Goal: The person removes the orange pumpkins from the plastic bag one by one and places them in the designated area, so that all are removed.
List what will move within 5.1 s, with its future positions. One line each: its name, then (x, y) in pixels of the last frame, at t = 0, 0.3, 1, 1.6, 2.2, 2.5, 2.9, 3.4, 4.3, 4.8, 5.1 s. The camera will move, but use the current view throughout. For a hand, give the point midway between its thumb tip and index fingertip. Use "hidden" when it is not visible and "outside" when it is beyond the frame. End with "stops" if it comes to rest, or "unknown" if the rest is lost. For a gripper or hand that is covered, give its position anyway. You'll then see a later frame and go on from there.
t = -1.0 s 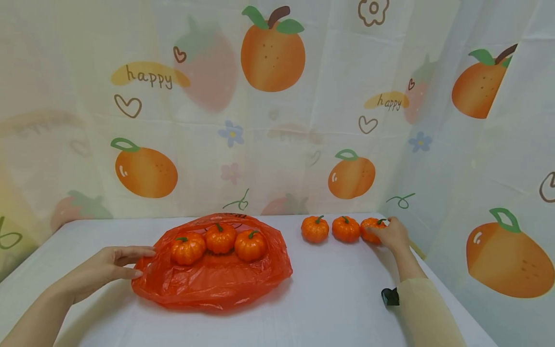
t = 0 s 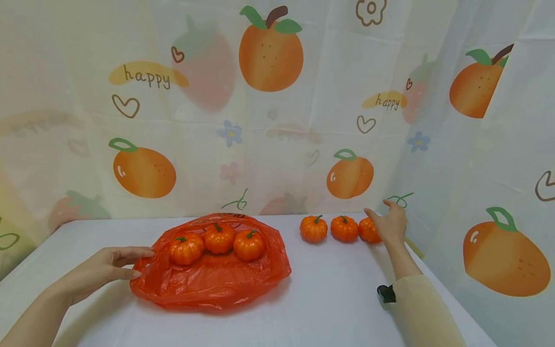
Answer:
right hand: (370, 204) (361, 198) (324, 182) (278, 175) (227, 184) (202, 197) (189, 207) (179, 227) (180, 239) (179, 242) (180, 244)

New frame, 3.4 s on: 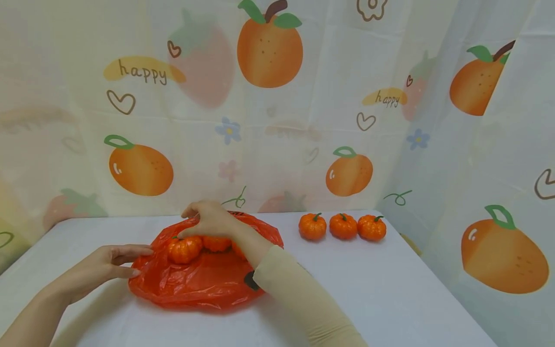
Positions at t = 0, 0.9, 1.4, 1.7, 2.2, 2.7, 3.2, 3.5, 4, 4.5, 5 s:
small orange pumpkin: (185, 249) (185, 249) (183, 247) (183, 247) (182, 247) (181, 244) (184, 236) (188, 225) (198, 213) (218, 204) (241, 200)
right hand: (177, 226) (178, 237) (177, 241) (177, 243) (176, 243) (179, 239) (182, 231) (185, 224) (195, 212) (214, 203) (237, 198)

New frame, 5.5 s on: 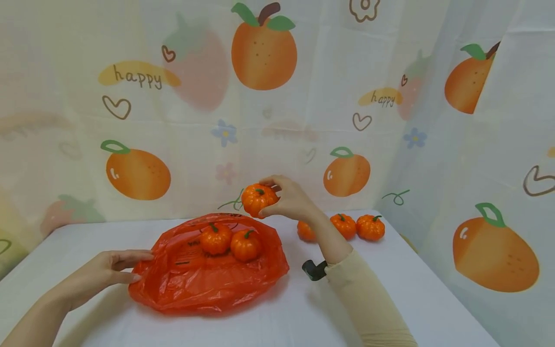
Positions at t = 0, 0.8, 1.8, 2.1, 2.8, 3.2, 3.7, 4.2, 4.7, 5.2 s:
small orange pumpkin: (259, 200) (286, 208) (311, 224) (315, 232) (321, 242) (322, 252) (323, 258) stops
right hand: (254, 198) (281, 206) (306, 223) (311, 231) (318, 240) (320, 249) (320, 254) stops

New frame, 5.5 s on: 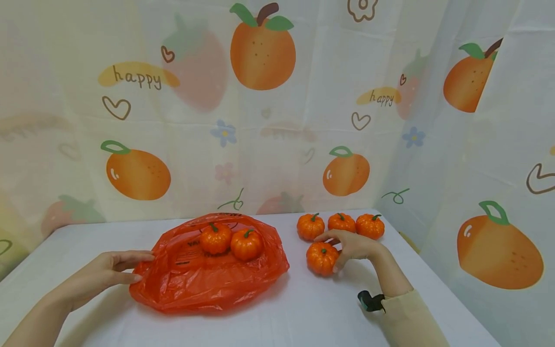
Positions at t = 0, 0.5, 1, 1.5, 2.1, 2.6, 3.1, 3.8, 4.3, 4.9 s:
right hand: (319, 255) (323, 248) (319, 239) (308, 229) (290, 220) (274, 213) (259, 211) (240, 209) (226, 212) (216, 222)

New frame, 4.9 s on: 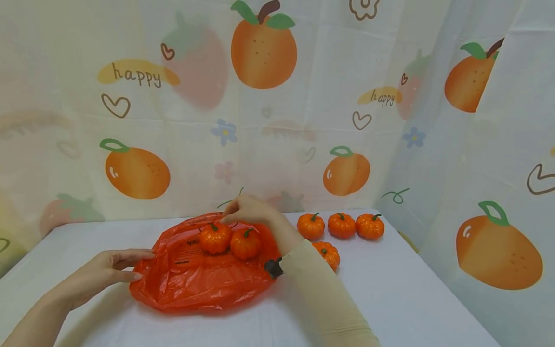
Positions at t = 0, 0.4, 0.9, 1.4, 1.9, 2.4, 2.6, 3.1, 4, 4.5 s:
right hand: (216, 221) (211, 228) (211, 231) (213, 232) (212, 238) (211, 240) (211, 239) (206, 238) (210, 234) (212, 233)

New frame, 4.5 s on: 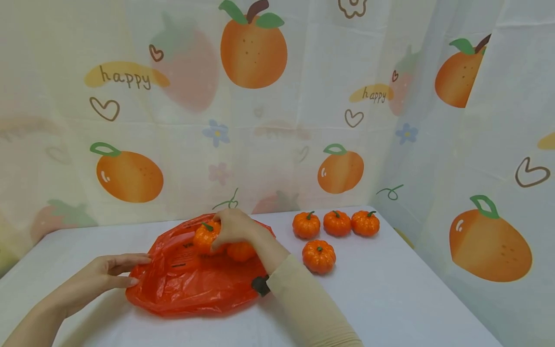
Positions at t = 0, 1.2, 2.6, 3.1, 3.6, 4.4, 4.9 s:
small orange pumpkin: (209, 238) (226, 225) (260, 221) (275, 218) (290, 219) (318, 224) (333, 227)
right hand: (207, 235) (223, 223) (255, 221) (270, 217) (283, 218) (313, 222) (326, 226)

